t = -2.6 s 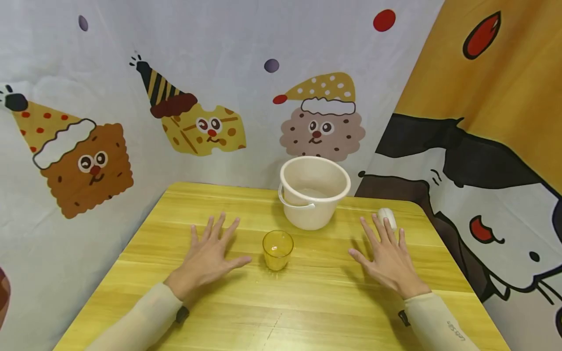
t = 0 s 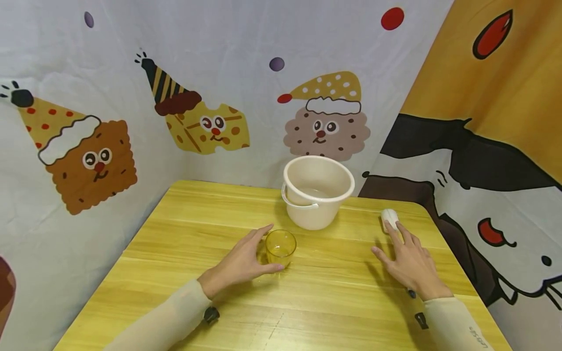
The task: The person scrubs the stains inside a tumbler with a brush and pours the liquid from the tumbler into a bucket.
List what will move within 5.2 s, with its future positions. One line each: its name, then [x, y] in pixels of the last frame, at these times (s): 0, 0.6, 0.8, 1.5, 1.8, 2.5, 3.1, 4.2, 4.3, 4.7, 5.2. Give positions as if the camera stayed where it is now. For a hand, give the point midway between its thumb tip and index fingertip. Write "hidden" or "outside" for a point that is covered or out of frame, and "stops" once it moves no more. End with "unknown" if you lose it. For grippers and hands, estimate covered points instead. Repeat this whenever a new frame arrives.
sponge cup brush with blue handle: [393, 225] [393, 225] [393, 225] [393, 225] [393, 225] [394, 243] [393, 243] [396, 236] [396, 236] [393, 234] [394, 228]
right hand: [381, 235] [383, 237] [384, 237] [390, 239] [394, 241] [400, 256] [400, 257] [409, 252] [409, 252] [407, 248] [404, 239]

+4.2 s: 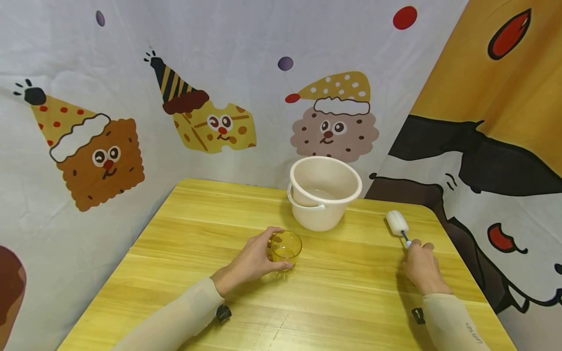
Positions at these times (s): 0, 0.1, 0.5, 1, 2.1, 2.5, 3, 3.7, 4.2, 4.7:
sponge cup brush with blue handle: [409, 244] [409, 243] [406, 242] [407, 236] [406, 221] [407, 218] [407, 215] [396, 209] [388, 211] [380, 213]
right hand: [416, 256] [416, 256] [415, 251] [412, 242] [411, 223] [410, 219] [406, 214] [391, 208] [380, 207] [370, 209]

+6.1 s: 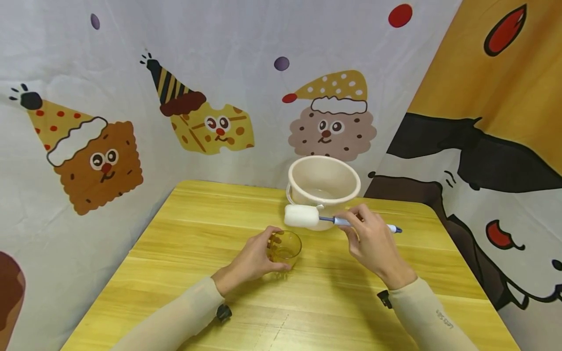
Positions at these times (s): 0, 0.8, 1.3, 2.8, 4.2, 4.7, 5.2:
sponge cup brush with blue handle: [340, 221] [333, 226] [330, 227] [313, 224] [300, 227] stops
right hand: [340, 223] [332, 227] [332, 226] [314, 221] [301, 231] stops

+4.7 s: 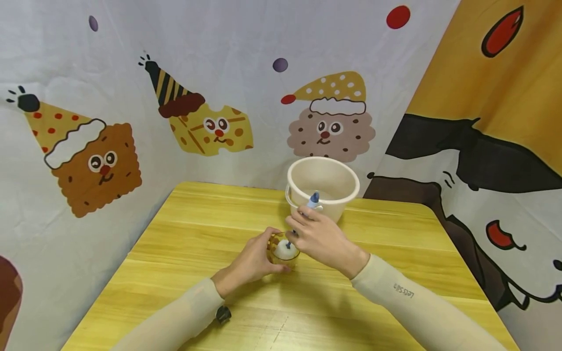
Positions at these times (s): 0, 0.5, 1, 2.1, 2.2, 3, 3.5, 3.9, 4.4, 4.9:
sponge cup brush with blue handle: [298, 229] [299, 228] [301, 224] [298, 216] [298, 216] [302, 218] [303, 220] [301, 221] [299, 222] [296, 221]

